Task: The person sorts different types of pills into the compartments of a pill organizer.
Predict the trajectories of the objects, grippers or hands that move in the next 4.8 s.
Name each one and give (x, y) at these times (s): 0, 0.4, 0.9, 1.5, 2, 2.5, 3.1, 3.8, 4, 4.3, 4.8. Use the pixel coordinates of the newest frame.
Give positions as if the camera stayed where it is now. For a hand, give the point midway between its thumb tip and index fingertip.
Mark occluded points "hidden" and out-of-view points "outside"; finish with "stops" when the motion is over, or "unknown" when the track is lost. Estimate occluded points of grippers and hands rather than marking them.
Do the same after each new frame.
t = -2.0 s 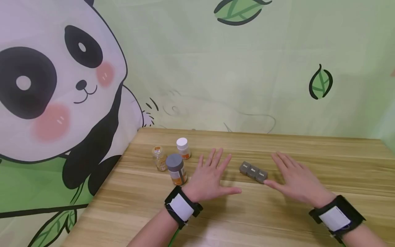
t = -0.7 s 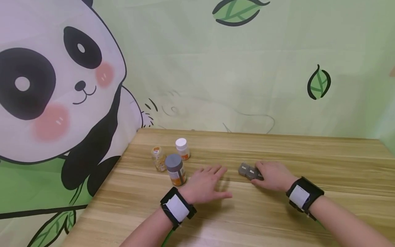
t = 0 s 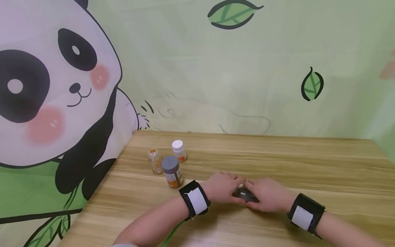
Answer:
large gray pill bottle with orange and white label: (173, 176) (173, 176) (173, 176) (173, 176) (173, 176) (173, 176) (174, 177) (184, 187) (197, 199) (219, 218) (249, 226)
gray bottle cap with orange inner rim: (170, 163) (170, 163) (170, 163) (170, 163) (170, 163) (170, 163) (169, 164) (181, 175) (194, 187) (218, 205) (250, 215)
left hand: (239, 187) (234, 194) (234, 195) (233, 196) (234, 195) (207, 164) (173, 158) (189, 176) (201, 189) (222, 209) (249, 220)
right hand: (240, 191) (238, 194) (245, 195) (244, 179) (243, 178) (251, 178) (258, 181) (260, 183) (260, 187) (257, 194) (245, 206)

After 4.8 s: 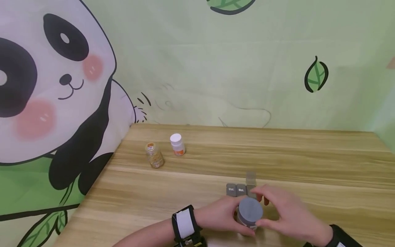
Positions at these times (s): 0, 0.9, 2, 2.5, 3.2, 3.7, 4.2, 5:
right hand: (244, 200) (235, 208) (245, 202) (242, 200) (244, 204) (243, 202) (239, 200) (242, 203)

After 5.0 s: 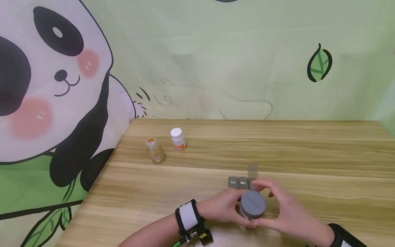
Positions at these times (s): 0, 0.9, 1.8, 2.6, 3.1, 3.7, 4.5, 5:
gray bottle cap with orange inner rim: (252, 204) (252, 203) (253, 203) (253, 204) (253, 203) (253, 204) (253, 203) (262, 189)
right hand: (244, 195) (245, 193) (241, 198) (242, 199) (240, 197) (245, 198) (241, 193) (249, 181)

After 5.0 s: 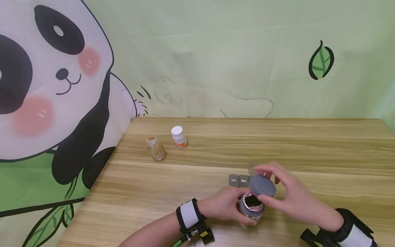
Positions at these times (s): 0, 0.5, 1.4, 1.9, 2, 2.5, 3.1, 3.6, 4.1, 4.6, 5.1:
large gray pill bottle with orange and white label: (251, 209) (252, 209) (252, 208) (252, 208) (252, 208) (252, 210) (252, 209) (253, 207) (273, 178) stops
gray bottle cap with orange inner rim: (262, 187) (282, 183) (288, 201) (293, 205) stops
left hand: (251, 205) (251, 205) (252, 205) (252, 205) (252, 205) (234, 184) (235, 178) stops
right hand: (249, 179) (270, 177) (279, 199) (279, 198) (278, 197) (265, 189) (241, 199) (242, 199) (259, 176) stops

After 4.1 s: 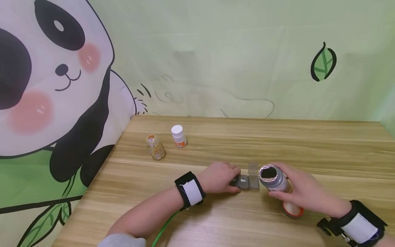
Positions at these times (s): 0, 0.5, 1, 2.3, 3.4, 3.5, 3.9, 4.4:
large gray pill bottle with orange and white label: (273, 179) (272, 179) (272, 179) (265, 177) (263, 178) (262, 178) (263, 177) (271, 177)

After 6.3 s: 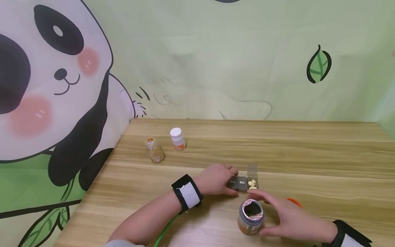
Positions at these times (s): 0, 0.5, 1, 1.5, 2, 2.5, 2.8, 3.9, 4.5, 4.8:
gray bottle cap with orange inner rim: (294, 202) (294, 202) (291, 209) (290, 202) (270, 192) (253, 205) (252, 208) stops
left hand: (231, 181) (238, 197) (249, 212) stops
right hand: (247, 205) (272, 201) (274, 202) (274, 197) (258, 187) (250, 201) (249, 203) (240, 205) (245, 199) (236, 202)

